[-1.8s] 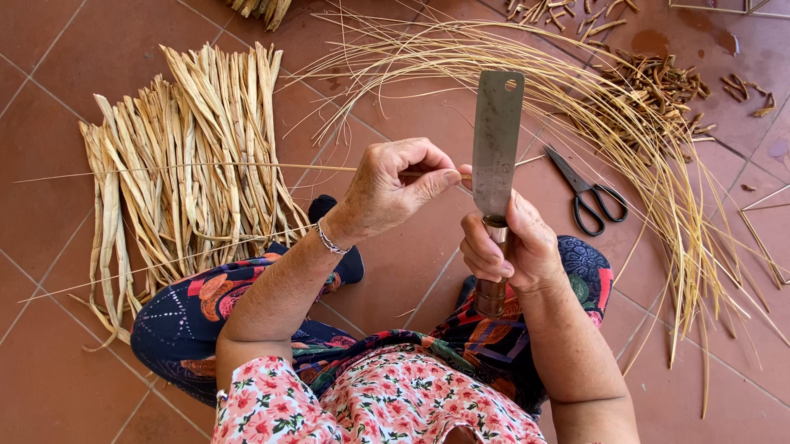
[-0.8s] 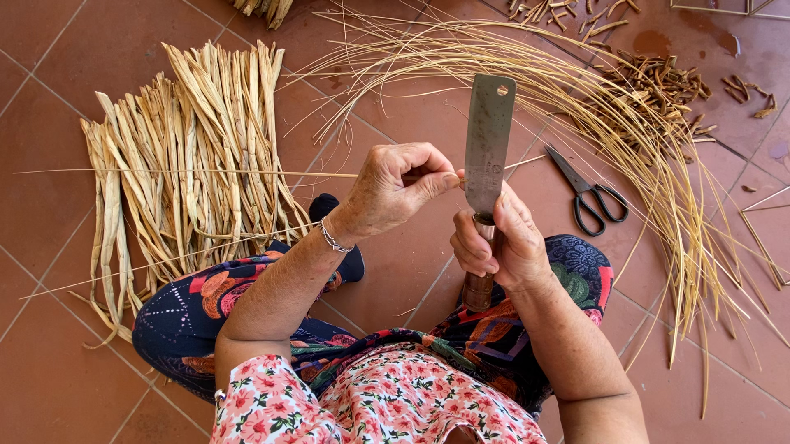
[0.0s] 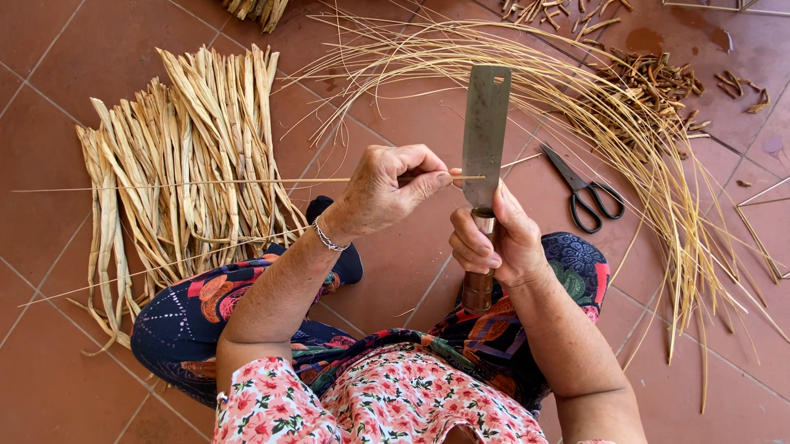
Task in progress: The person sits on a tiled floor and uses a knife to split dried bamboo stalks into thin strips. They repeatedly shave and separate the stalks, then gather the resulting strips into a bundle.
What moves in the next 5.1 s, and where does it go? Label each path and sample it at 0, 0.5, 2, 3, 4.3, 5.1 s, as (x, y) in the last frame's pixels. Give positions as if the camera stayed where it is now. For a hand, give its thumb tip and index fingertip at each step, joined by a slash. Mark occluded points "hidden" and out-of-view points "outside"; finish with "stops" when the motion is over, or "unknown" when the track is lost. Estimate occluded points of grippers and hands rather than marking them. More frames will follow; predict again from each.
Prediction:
cleaver knife with wooden handle: (481, 186) (498, 181) hidden (523, 205) (503, 215) (527, 155)
long thin bamboo strip: (259, 181) (273, 181) (300, 259) (426, 268) (436, 209) (421, 163)
left hand: (446, 177)/(443, 177) (435, 178)/(433, 174) (394, 393)/(383, 380) (425, 285)/(415, 269) (425, 212)/(423, 203) (415, 168)/(416, 167)
right hand: (507, 190)/(457, 168) (523, 181)/(473, 163) (491, 412)/(471, 438) (554, 196)/(499, 187) (534, 228)/(474, 202) (553, 139)/(511, 130)

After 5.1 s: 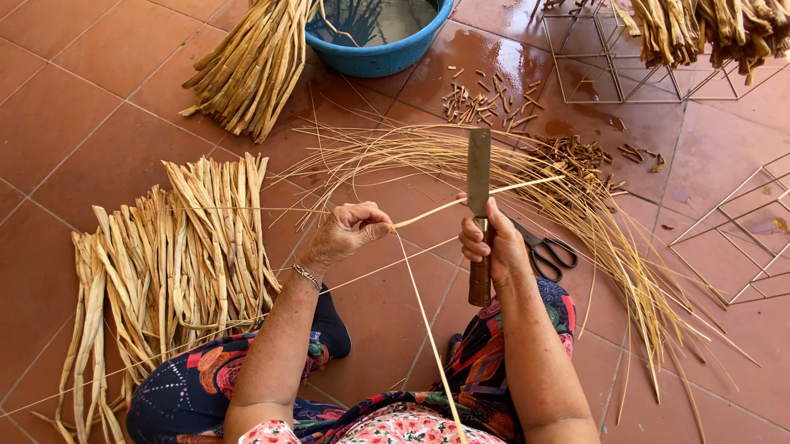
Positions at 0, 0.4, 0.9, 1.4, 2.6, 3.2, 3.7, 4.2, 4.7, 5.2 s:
cleaver knife with wooden handle: (478, 213) (485, 212) (472, 219) (467, 258) (541, 277) (554, 231) (562, 223) (478, 237) (454, 236) (458, 227)
long thin bamboo strip: (395, 227) (389, 228) (410, 210) (433, 252) (448, 295) (427, 241) (418, 224) (433, 217) (434, 219) (429, 213)
left hand: (390, 231)/(391, 230) (383, 230)/(386, 231) (406, 214)/(404, 207) (422, 253)/(422, 253) (441, 291)/(431, 281) (425, 245)/(425, 240) (413, 227)/(414, 225) (422, 222)/(422, 219) (416, 224)/(416, 222) (407, 221)/(410, 221)
right hand: (494, 198)/(462, 196) (499, 194)/(471, 193) (491, 213)/(450, 196) (490, 266)/(437, 260) (566, 294)/(509, 270) (576, 228)/(539, 212) (586, 212)/(556, 201) (494, 232)/(460, 218) (469, 230)/(443, 224) (469, 213)/(445, 209)

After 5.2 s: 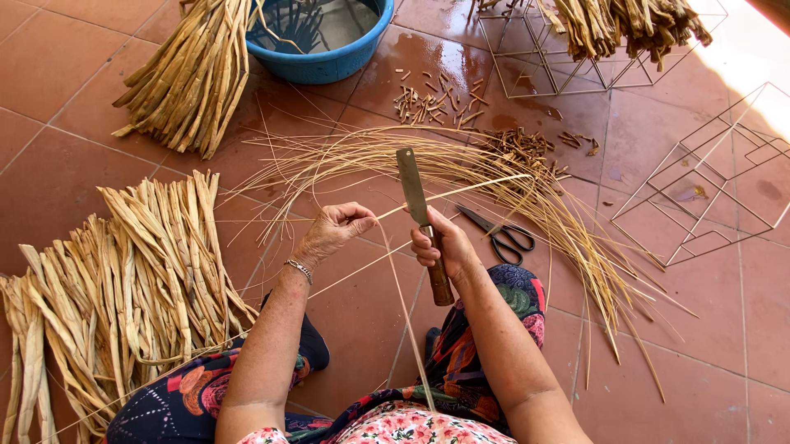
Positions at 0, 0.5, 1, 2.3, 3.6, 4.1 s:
cleaver knife with wooden handle: (422, 222) (436, 220) (425, 220) (438, 408) (444, 223) (459, 201)
long thin bamboo strip: (393, 212) (396, 211) (398, 179) (456, 383) (410, 219) (410, 203)
left hand: (372, 222)/(375, 222) (360, 224)/(361, 224) (358, 212)/(360, 214) (390, 395)/(386, 363) (377, 264)/(369, 259) (370, 237)/(369, 235)
right hand: (431, 208)/(408, 207) (441, 203)/(423, 203) (435, 206)/(408, 200) (465, 389)/(410, 395) (468, 214)/(429, 203) (475, 187)/(455, 190)

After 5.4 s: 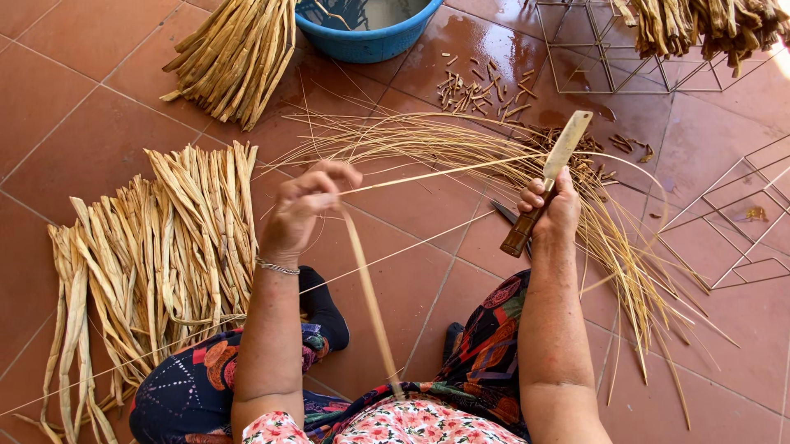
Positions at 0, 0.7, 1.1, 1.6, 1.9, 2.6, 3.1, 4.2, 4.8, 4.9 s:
cleaver knife with wooden handle: (547, 183) (531, 183) (465, 197) (433, 270) (454, 249) (508, 267) (542, 278) (518, 169) (437, 194) (459, 189)
long thin bamboo strip: (451, 171) (491, 202) (445, 176) (416, 159) (413, 155) (470, 178) (512, 192) hidden hidden hidden
long thin bamboo strip: (302, 291) (302, 291) (302, 291) (302, 291) (302, 291) (302, 291) (302, 291) (363, 178) (241, 225) (239, 209)
left hand: (329, 197)/(332, 211) (249, 174)/(254, 183) (376, 183)/(378, 189) (347, 140)/(352, 140) (276, 107)/(282, 104) (339, 118)/(345, 115) (376, 151)/(384, 120) (304, 195)/(303, 204) (399, 203)/(394, 204) (395, 200)/(389, 200)
right hand: (567, 170)/(550, 164) (549, 167)/(530, 169) (482, 186)/(464, 216) (401, 222)/(400, 213) (445, 191)/(460, 184) (617, 224)/(621, 225) (533, 265)/(529, 265) (539, 161)/(507, 144) (457, 197)/(421, 180) (473, 191)/(440, 170)

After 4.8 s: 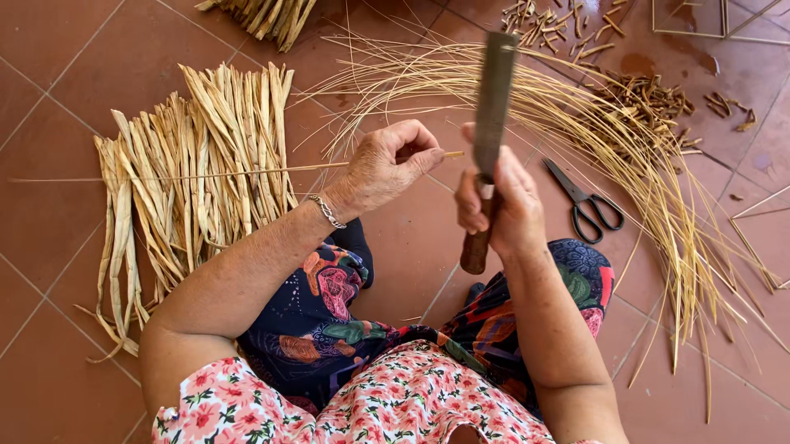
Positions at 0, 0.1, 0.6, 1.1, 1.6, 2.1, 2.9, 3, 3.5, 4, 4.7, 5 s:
cleaver knife with wooden handle: (486, 150) (514, 147) (480, 178) (484, 181) (481, 181) (477, 183) (475, 183) (479, 180) (491, 178) (479, 180) (477, 186) (474, 190)
long thin bamboo strip: (253, 171) (249, 161) (251, 169) (250, 172) (250, 171) (248, 175) (249, 178) (250, 176) (259, 193) (265, 201) (268, 195) (266, 202)
left hand: (439, 156)/(434, 156) (435, 152)/(429, 151) (441, 162)/(433, 163) (441, 169)/(432, 171) (440, 172)/(432, 174) (440, 175)/(432, 179) (447, 178)/(437, 181) (446, 180)/(441, 178) (438, 174)/(423, 176) (447, 177)/(431, 178) (443, 174)/(430, 174) (444, 179)/(427, 183)
right hand: (510, 157)/(470, 131) (531, 152)/(494, 121) (503, 179)/(455, 156) (509, 183)/(455, 163) (506, 187)/(453, 166) (502, 191)/(452, 169) (501, 185)/(454, 172) (504, 184)/(457, 172) (514, 175)/(449, 164) (501, 185)/(450, 168) stops

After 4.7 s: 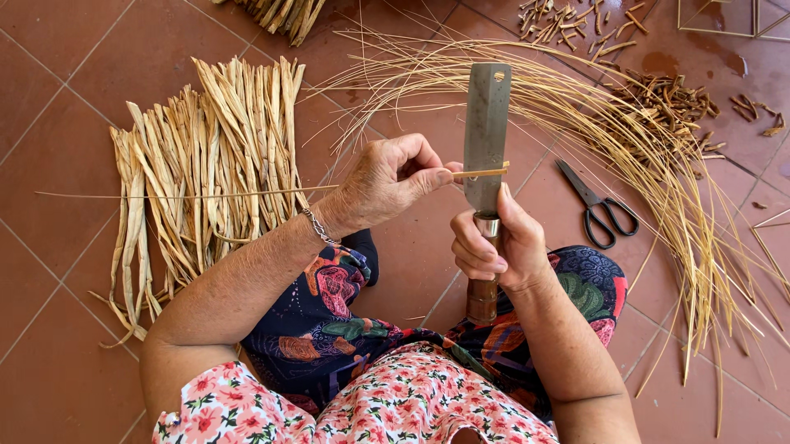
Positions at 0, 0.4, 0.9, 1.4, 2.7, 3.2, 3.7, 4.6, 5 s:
cleaver knife with wooden handle: (483, 191) (480, 195) (472, 188) (496, 184) hidden (613, 211) (600, 145) (636, 172) (446, 178)
long thin bamboo strip: (274, 191) (272, 199) (277, 208) (293, 185) (347, 227) (427, 259) (411, 198) (387, 136) (427, 154)
left hand: (449, 177)/(435, 177) (450, 182)/(432, 186) (450, 183)/(435, 185) (443, 181)/(437, 184) (420, 364)/(438, 345) (421, 267)/(401, 257) (402, 200)/(402, 197) (381, 142)/(376, 139) (417, 157)/(409, 154)
right hand: (508, 187)/(453, 168) (505, 191)/(453, 174) (497, 192)/(454, 176) (519, 186)/(454, 173) (516, 390)/(461, 402) (623, 258)/(558, 223) (631, 144)/(579, 132) (638, 190)/(568, 122) (461, 173)/(435, 164)

